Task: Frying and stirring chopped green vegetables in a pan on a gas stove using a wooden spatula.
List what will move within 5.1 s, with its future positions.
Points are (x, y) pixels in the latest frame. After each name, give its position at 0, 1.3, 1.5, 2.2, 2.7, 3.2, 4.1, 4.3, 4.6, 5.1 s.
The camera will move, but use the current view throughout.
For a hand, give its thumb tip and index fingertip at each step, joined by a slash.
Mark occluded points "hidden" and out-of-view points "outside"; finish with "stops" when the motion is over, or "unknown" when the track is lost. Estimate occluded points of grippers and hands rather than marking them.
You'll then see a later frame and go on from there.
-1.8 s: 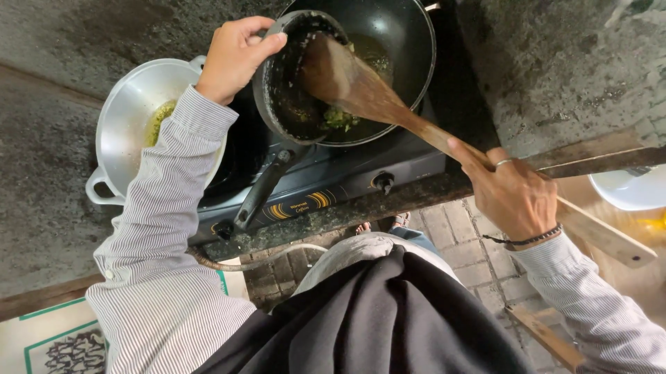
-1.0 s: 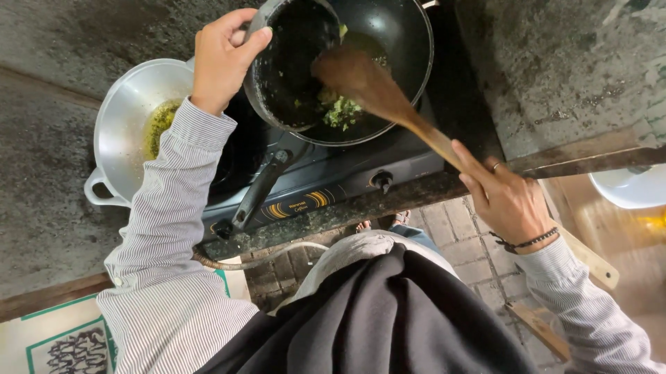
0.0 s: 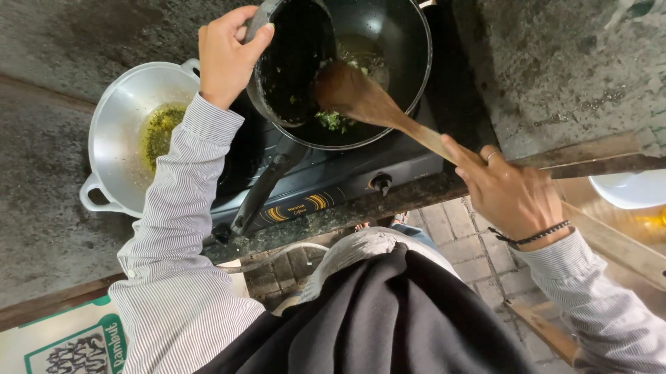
wooden spatula: (429, 139) (424, 150) (425, 122) (413, 149) (413, 160) (425, 151) (433, 149) (428, 149) (453, 141) (443, 146)
dark stone mortar bowl: (290, 59) (292, 60) (293, 60) (297, 60) (295, 60) (298, 64) (300, 62) (303, 65) (290, 62) (260, 54)
chopped green vegetables: (337, 116) (338, 98) (338, 101) (340, 105) (346, 87) (339, 109) (349, 82) (351, 85) (337, 104) (330, 94)
left hand: (270, 23)/(270, 15) (276, 29)/(278, 10) (278, 27)/(280, 15) (279, 27)/(279, 5) (280, 31)/(280, 19) (281, 35)/(282, 24) (285, 22)/(269, 28) (290, 27)/(292, 17) (270, 23)/(269, 24) (215, 22)/(217, 20)
right hand: (464, 167)/(446, 134) (459, 181)/(445, 149) (458, 165)/(448, 132) (448, 182)/(434, 150) (451, 190)/(437, 158) (463, 184)/(450, 152) (475, 183)/(454, 147) (465, 180)/(443, 141) (493, 176)/(473, 136) (481, 181)/(466, 146)

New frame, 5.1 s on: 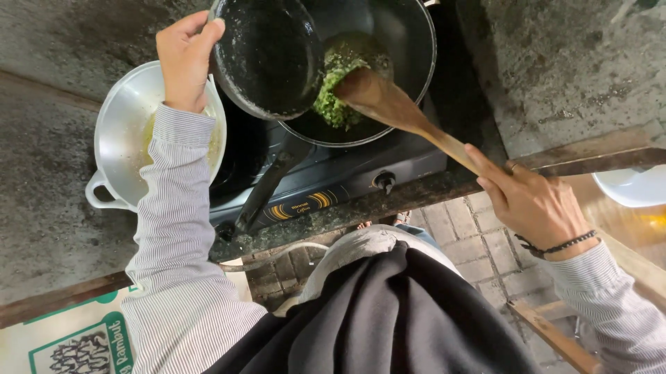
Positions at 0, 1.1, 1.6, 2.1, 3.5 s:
wooden spatula: (447, 144) (444, 128) (418, 137) (404, 131) (472, 216)
dark stone mortar bowl: (266, 54) (269, 68) (272, 68) (270, 74) (273, 140)
chopped green vegetables: (335, 93) (327, 90) (339, 89) (339, 90) (356, 102)
left hand: (222, 22)/(225, 20) (246, 23)/(237, 34) (257, 25)/(244, 37) (257, 27)/(242, 36) (204, 146)/(222, 116)
right hand: (486, 180)/(470, 145) (485, 154)/(457, 119) (453, 156)/(429, 127) (443, 151)/(421, 125) (484, 294)/(482, 258)

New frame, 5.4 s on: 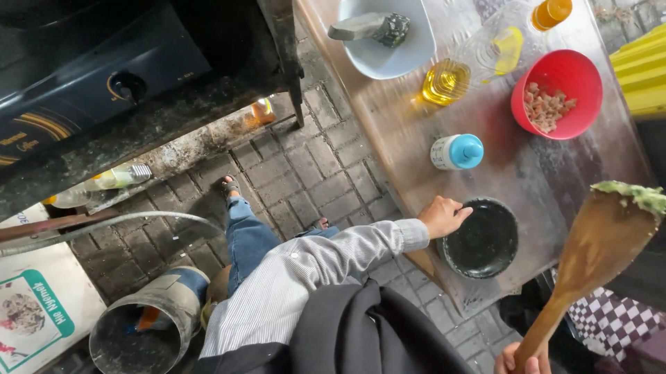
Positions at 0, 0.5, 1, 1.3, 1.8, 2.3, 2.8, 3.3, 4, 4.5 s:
wooden spatula: (562, 296) (433, 250) outside outside outside outside outside outside outside outside
left hand: (469, 208)/(454, 221) (284, 221)/(272, 221) outside outside outside (1, 107)/outside outside (0, 103)/outside (3, 102)/outside (1, 98)/outside
right hand: (522, 354)/(513, 362) (448, 315)/(446, 278) outside outside outside outside outside outside outside outside

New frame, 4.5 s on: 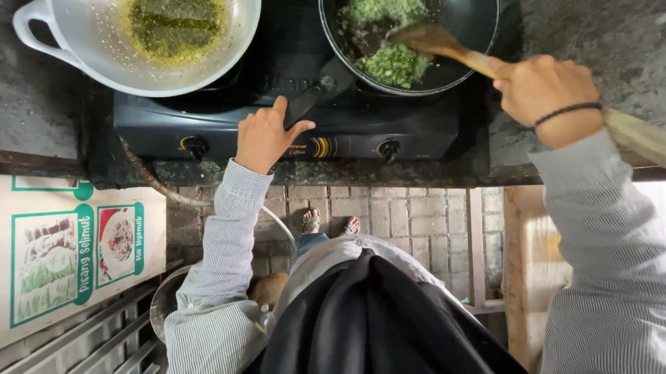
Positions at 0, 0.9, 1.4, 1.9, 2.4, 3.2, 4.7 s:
wooden spatula: (481, 63) (458, 62) (479, 66) (464, 45) (464, 69) (519, 40) (493, 67)
chopped green vegetables: (389, 47) (377, 31) (386, 41) (398, 44) (389, 29) (397, 37) (386, 43)
right hand: (505, 82)/(490, 65) (483, 79)/(471, 59) (504, 77)/(484, 60) (476, 70)/(474, 59) (482, 80)/(463, 65) (547, 55)/(534, 44) (509, 83)/(496, 67)

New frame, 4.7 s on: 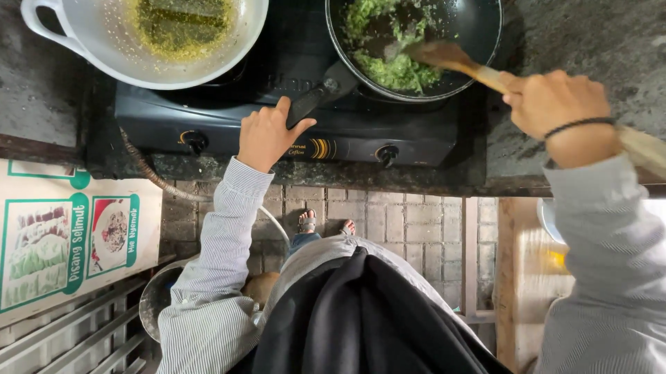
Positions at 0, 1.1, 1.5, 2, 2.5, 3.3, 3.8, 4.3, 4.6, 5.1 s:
wooden spatula: (492, 79) (461, 43) (492, 42) (515, 37) (534, 44) (458, 41) (483, 67) (456, 49) (475, 39) (444, 82)
chopped green vegetables: (389, 50) (401, 34) (391, 16) (386, 20) (391, 18) (385, 2) (393, 25) (387, 39) (387, 35) (395, 34)
right hand: (507, 96)/(496, 80) (485, 59)/(473, 41) (542, 54)/(518, 41) (549, 49)/(537, 29) (575, 54)/(556, 33) (480, 57)/(466, 42) (505, 77)/(489, 66) (471, 66)/(474, 62) (484, 67)/(480, 52) (447, 95)/(455, 102)

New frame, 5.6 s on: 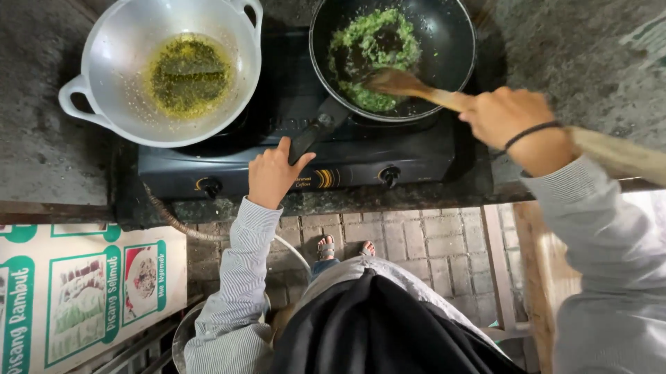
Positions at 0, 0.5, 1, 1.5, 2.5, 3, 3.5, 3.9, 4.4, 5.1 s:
wooden spatula: (447, 100) (472, 80) (483, 96) (497, 78) (446, 78) (437, 60) (438, 83) (455, 79) (427, 63) (502, 95)
chopped green vegetables: (373, 56) (377, 69) (373, 63) (381, 73) (378, 81) (384, 83) (380, 84) (376, 64) (387, 71) (376, 54)
right hand: (459, 113)/(464, 111) (488, 97)/(476, 81) (509, 104)/(496, 92) (515, 88)/(509, 72) (463, 83)/(452, 68) (449, 79)/(445, 66) (463, 91)/(451, 74) (493, 87)/(481, 71) (449, 73)/(437, 57) (537, 94)/(525, 78)

